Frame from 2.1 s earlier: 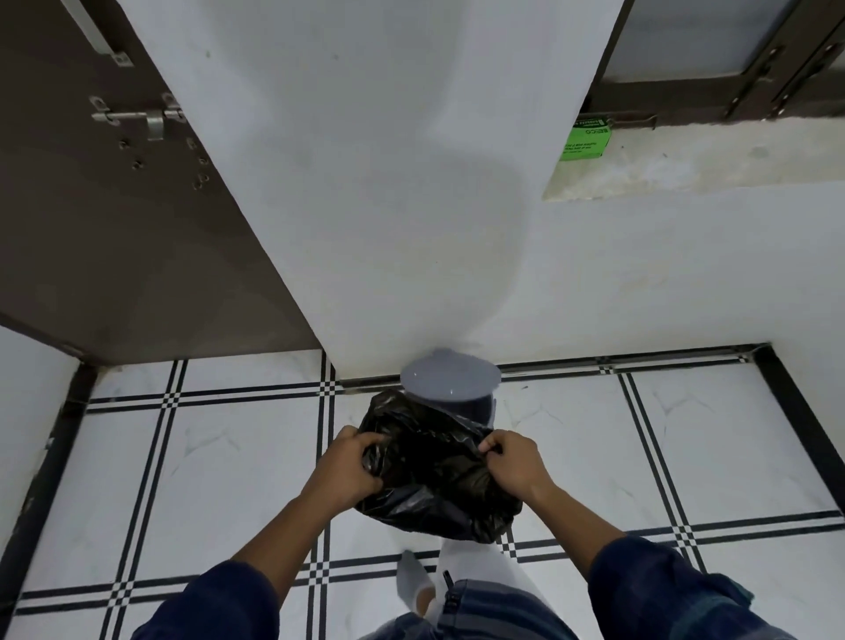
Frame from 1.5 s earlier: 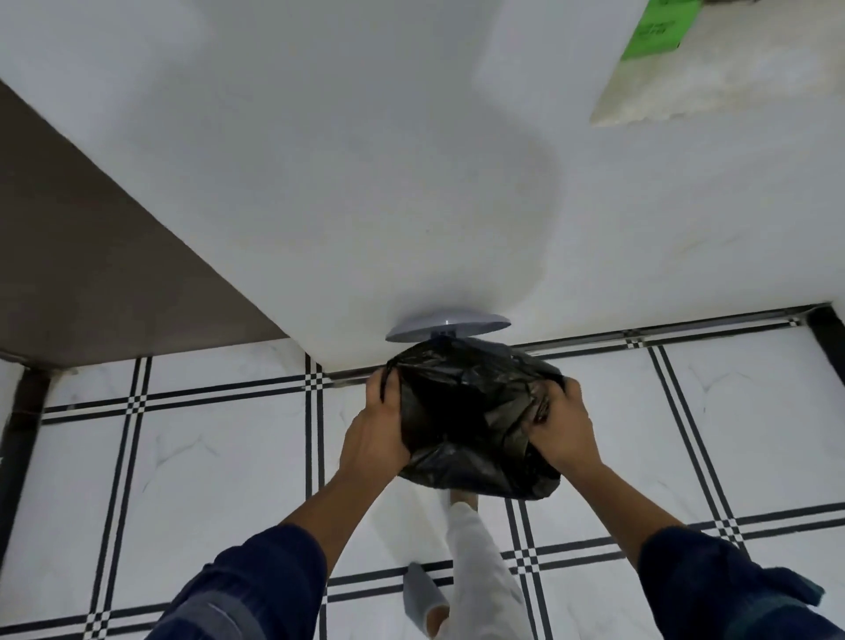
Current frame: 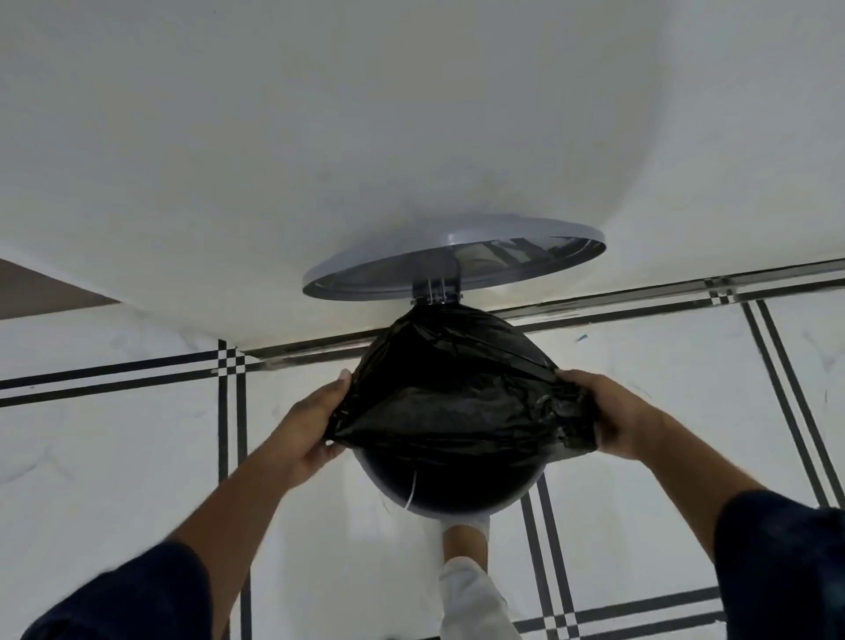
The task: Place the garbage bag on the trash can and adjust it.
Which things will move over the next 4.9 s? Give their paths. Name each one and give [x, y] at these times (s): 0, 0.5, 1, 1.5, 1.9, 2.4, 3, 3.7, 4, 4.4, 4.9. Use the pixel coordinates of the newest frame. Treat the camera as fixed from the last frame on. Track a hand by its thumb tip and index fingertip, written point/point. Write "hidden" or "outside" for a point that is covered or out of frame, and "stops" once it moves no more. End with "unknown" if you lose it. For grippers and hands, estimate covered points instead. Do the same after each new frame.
black garbage bag: [452, 391] [449, 410] [456, 419] [449, 410] [450, 413] [451, 412] [450, 414] [458, 414] [460, 414] [464, 412] [469, 409]
left hand: [354, 374]/[369, 384] [330, 447]/[358, 449] [387, 506]/[386, 500] [354, 471]/[380, 464] [383, 486]/[376, 479] [402, 505]/[386, 466] [361, 476]/[375, 474] [392, 415]/[365, 383] [392, 425]/[355, 394] [400, 426]/[356, 395] [405, 425]/[355, 393]
right hand: [554, 380]/[535, 395] [562, 457]/[547, 441] [534, 489]/[533, 483] [531, 477]/[520, 454] [548, 470]/[536, 456] [549, 461]/[532, 451] [556, 450]/[537, 457] [427, 425]/[429, 397] [419, 395]/[429, 387] [425, 425]/[440, 413] [426, 439]/[436, 434]

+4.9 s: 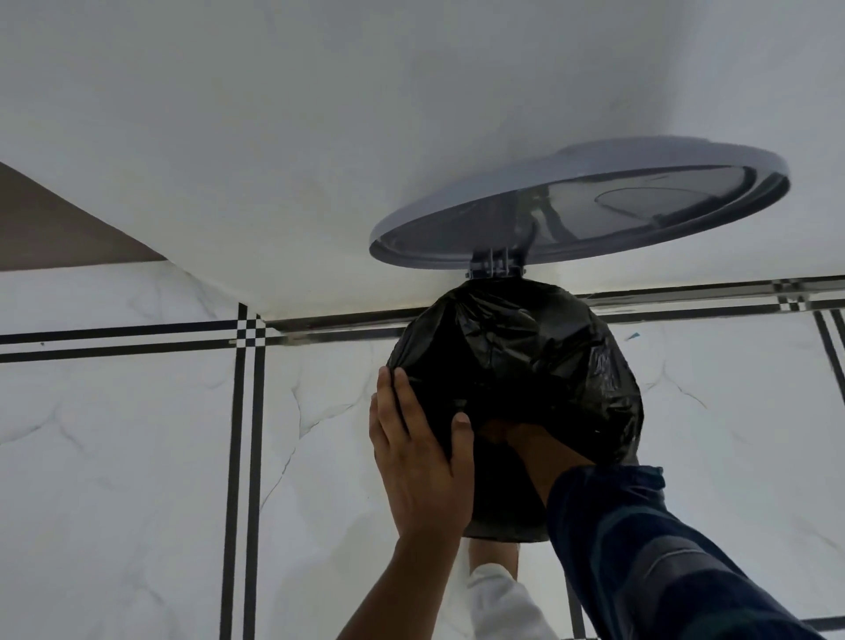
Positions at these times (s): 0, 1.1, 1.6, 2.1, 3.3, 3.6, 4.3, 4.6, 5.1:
black garbage bag: [515, 402] [522, 420] [520, 405] [515, 402] [520, 410] [515, 418] [513, 409] stops
left hand: [455, 413]/[399, 372] [420, 404]/[385, 377] [407, 326]/[418, 332] [405, 329]/[422, 323] [400, 470]/[394, 438] [423, 498]/[413, 464] [450, 523]/[453, 488] [442, 520]/[441, 504] [456, 522]/[448, 494]
right hand: [456, 433]/[466, 428] [524, 439]/[504, 427] [610, 343]/[590, 334] [590, 308]/[580, 340] [642, 431]/[628, 412] [632, 466]/[617, 437] [611, 503]/[593, 453] [600, 488]/[596, 461] [619, 465]/[606, 468]

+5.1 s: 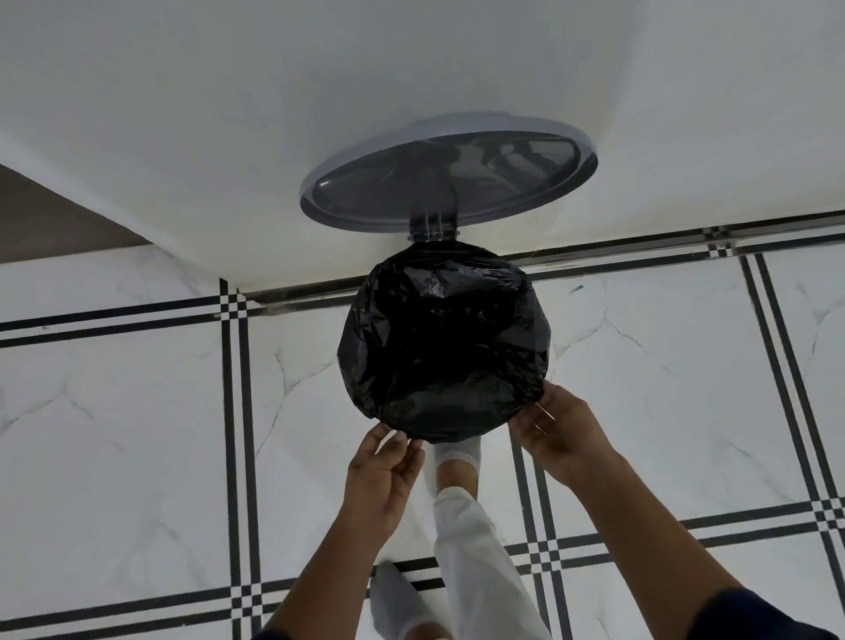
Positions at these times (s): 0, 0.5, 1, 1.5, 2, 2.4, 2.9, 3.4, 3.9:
grey trash can lid: [448, 173] [448, 173] [448, 173] [448, 173] [448, 173] [448, 173] [448, 173] [463, 159] [454, 316]
left hand: [405, 439]/[401, 420] [405, 434]/[391, 412] [371, 399]/[384, 399] [365, 391]/[374, 390] [358, 379]/[365, 376] [346, 364]/[358, 371] [339, 358]/[341, 377] [423, 153]/[413, 107] [427, 410]/[434, 353]
right hand: [533, 385]/[523, 389] [526, 397]/[518, 388] [532, 381]/[524, 382] [539, 366]/[526, 371] [536, 362]/[528, 358] [547, 319]/[533, 341] [575, 325]/[557, 343] [511, 151]/[504, 80] [508, 418]/[485, 337]

